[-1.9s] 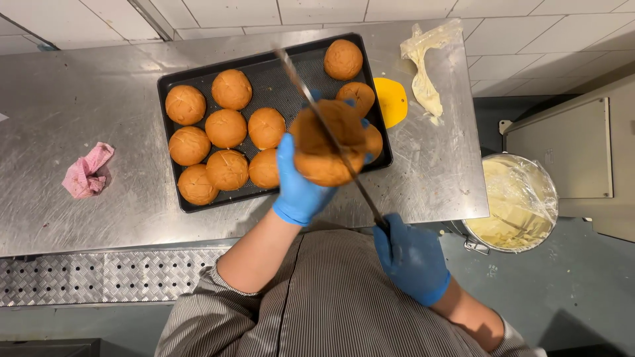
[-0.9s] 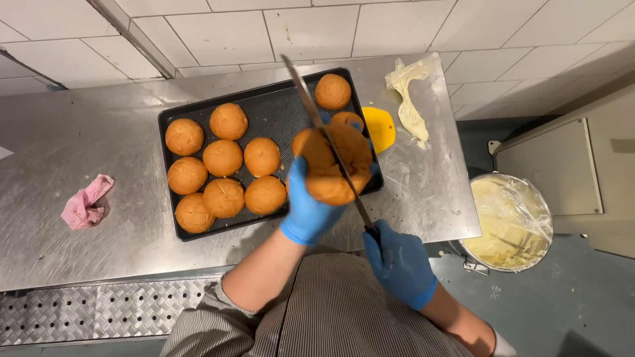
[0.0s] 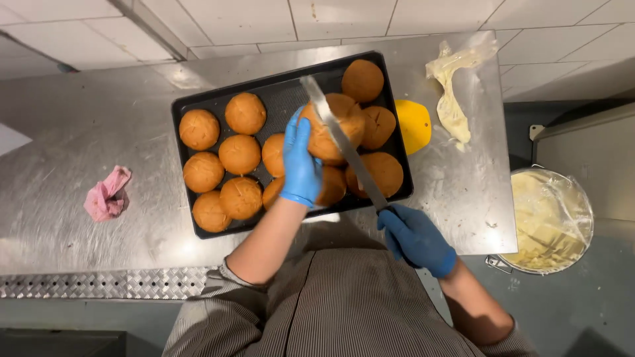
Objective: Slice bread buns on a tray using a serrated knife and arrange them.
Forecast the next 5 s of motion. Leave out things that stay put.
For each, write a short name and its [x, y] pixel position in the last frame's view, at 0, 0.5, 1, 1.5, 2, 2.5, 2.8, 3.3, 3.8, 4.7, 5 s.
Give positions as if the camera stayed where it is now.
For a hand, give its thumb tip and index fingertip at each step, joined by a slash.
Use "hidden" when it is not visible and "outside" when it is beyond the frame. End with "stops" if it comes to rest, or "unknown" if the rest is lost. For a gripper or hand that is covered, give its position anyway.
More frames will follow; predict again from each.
serrated knife with black handle: [357, 164] [470, 154] [512, 158] [425, 144] [343, 176] [348, 199] [345, 193] [380, 203] [354, 193] [362, 235] [372, 224]
round golden bun: [332, 128] [276, 105] stops
round golden bun: [362, 80] [360, 76] [401, 153] [363, 195] [348, 216] [358, 220] [355, 218] [346, 216] [355, 209] [352, 248] [349, 214]
left hand: [304, 123]/[306, 109] [351, 98]/[345, 59] [393, 181]/[407, 119] [314, 197]/[353, 148] [304, 207]/[337, 173] [313, 205]/[347, 177] [310, 216]/[344, 180] [293, 201]/[345, 176] [305, 199]/[344, 168] [297, 222]/[337, 174] [300, 192]/[346, 176]
right hand: [385, 214]/[383, 230] [465, 217]/[455, 223] [467, 210]/[460, 203] [416, 220]/[407, 204] [383, 265]/[390, 260] [386, 276]/[394, 272] [387, 275]/[395, 271] [428, 300]/[433, 294] [399, 280]/[407, 277] [403, 295]/[411, 290] [415, 287]/[426, 283]

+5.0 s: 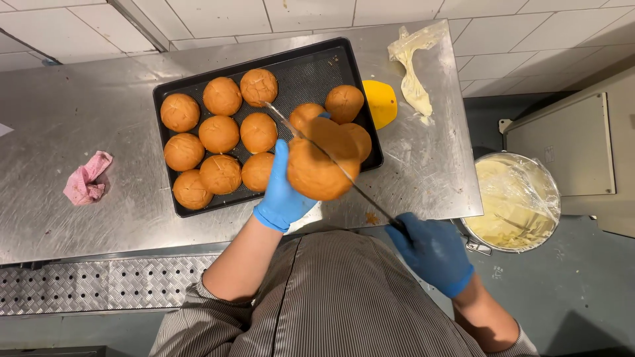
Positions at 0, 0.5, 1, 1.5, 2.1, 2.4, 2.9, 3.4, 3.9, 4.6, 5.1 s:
serrated knife with black handle: [347, 176] [347, 133] [353, 122] [352, 146] [355, 136] [349, 128] [418, 129] [411, 131] [403, 133] [411, 139] [397, 130]
round golden bun: [259, 87] [259, 87] [259, 87] [259, 87] [259, 87] [259, 87] [259, 87] [259, 87] [259, 87] [259, 87] [250, 69]
round golden bun: [323, 160] [339, 151] [354, 146] [333, 118] [343, 109] [335, 104] [321, 69] [307, 66] [307, 66] [307, 66] [290, 53]
round golden bun: [357, 142] [357, 142] [357, 142] [357, 142] [357, 142] [357, 142] [357, 142] [359, 144] [376, 127] [356, 115] [340, 107]
left hand: [278, 141]/[322, 131] [301, 139]/[337, 128] [323, 137]/[348, 124] [298, 110]/[336, 94] [313, 106]/[344, 97] [320, 95]/[323, 89] [315, 69]/[299, 58] [305, 116]/[293, 79] [337, 160]/[334, 135] [171, 186]/[160, 188] [157, 163]/[170, 168]
right hand: [389, 228]/[399, 225] [382, 221]/[387, 213] [377, 214]/[383, 209] [373, 218]/[381, 215] [374, 190]/[380, 187] [371, 169]/[378, 168] [427, 167]/[436, 167] [374, 146]/[381, 150] [386, 121]/[400, 127] [408, 171]/[418, 171] [349, 96]/[360, 88]

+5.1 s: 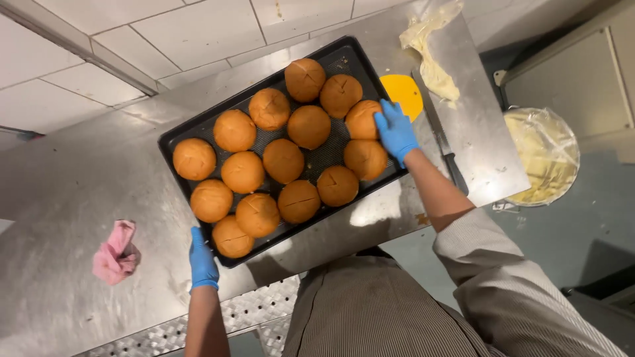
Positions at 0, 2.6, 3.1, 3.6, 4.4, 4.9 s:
black perforated baking tray: [286, 151] outside outside outside outside outside
round golden bun: [269, 109] outside outside outside hidden hidden
round golden bun: [305, 79] outside outside outside hidden hidden
round golden bun: [365, 120] outside outside outside hidden hidden
left hand: [195, 228]/[206, 226] outside outside outside outside outside

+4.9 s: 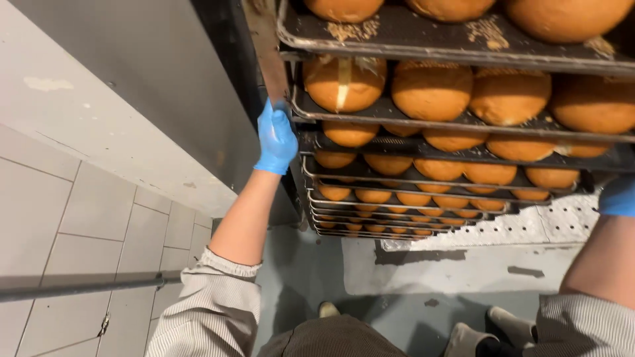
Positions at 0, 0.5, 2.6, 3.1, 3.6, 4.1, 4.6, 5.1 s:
silver-rimmed perforated baking tray: hidden hidden [293, 170] [105, 223] outside outside outside outside
left hand: [283, 106]/[288, 90] [342, 55]/[351, 48] [209, 293]/[213, 258] outside/[81, 355] outside outside outside outside

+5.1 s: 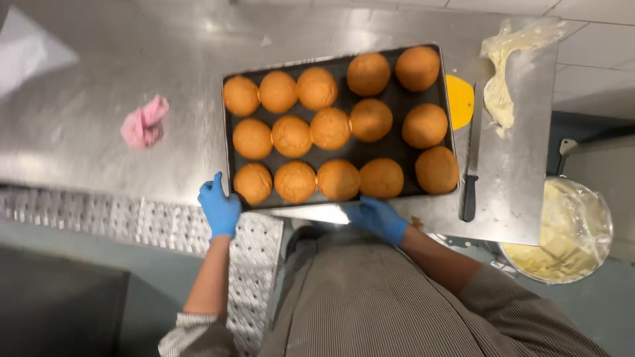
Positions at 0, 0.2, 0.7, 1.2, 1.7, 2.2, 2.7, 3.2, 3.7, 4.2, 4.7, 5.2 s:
silver-rimmed perforated baking tray: [339, 129] [356, 135] [356, 135] [356, 135] [356, 135] [356, 135] [343, 110] [336, 112] [333, 121] [346, 110] [357, 118] [347, 117]
yellow plastic dough scraper: [459, 101] [459, 101] [459, 101] [459, 101] [459, 101] [459, 101] [459, 101] [459, 101] [463, 68] [313, 120] [264, 175] [283, 163]
left hand: [231, 193]/[223, 174] [320, 177]/[321, 155] [360, 191]/[352, 177] [355, 199]/[351, 180] [230, 116]/[219, 116] [178, 105]/[142, 108] [238, 169]/[235, 159] [237, 184]/[229, 158] [233, 188]/[227, 174] [245, 178]/[238, 159] [254, 178]/[249, 151] [249, 173]/[247, 149]
right hand: [362, 199]/[347, 204] [365, 200]/[367, 206] [372, 177]/[380, 178] [401, 188]/[412, 192] [466, 179]/[477, 178] [505, 117]/[509, 121] [463, 92]/[499, 84] [491, 83]/[492, 91] [465, 93]/[491, 85] [365, 155]/[366, 137] [279, 198]/[274, 186] [304, 182]/[305, 180]

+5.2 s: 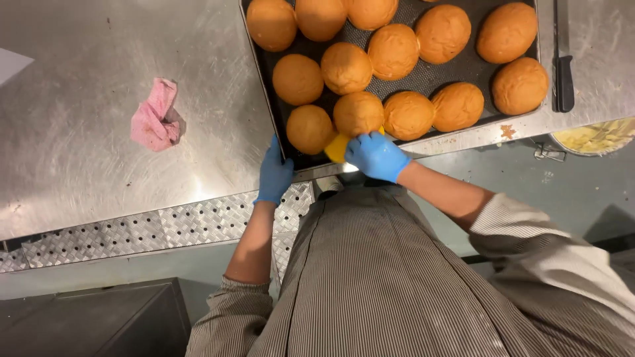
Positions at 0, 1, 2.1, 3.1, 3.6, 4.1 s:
silver-rimmed perforated baking tray: [395, 61] [400, 49] [404, 70] [410, 56] [378, 75] [395, 73]
yellow plastic dough scraper: [344, 145] [431, 123] [576, 119] [570, 33] outside [427, 21]
left hand: [287, 160]/[275, 133] [381, 151]/[396, 135] [411, 168]/[421, 154] [268, 140]/[275, 134] [248, 123]/[240, 122] [263, 107]/[262, 112]
right hand: [359, 155]/[359, 152] [442, 143]/[440, 137] [550, 143]/[543, 128] [530, 63]/[543, 68] outside [440, 45]/[454, 46]

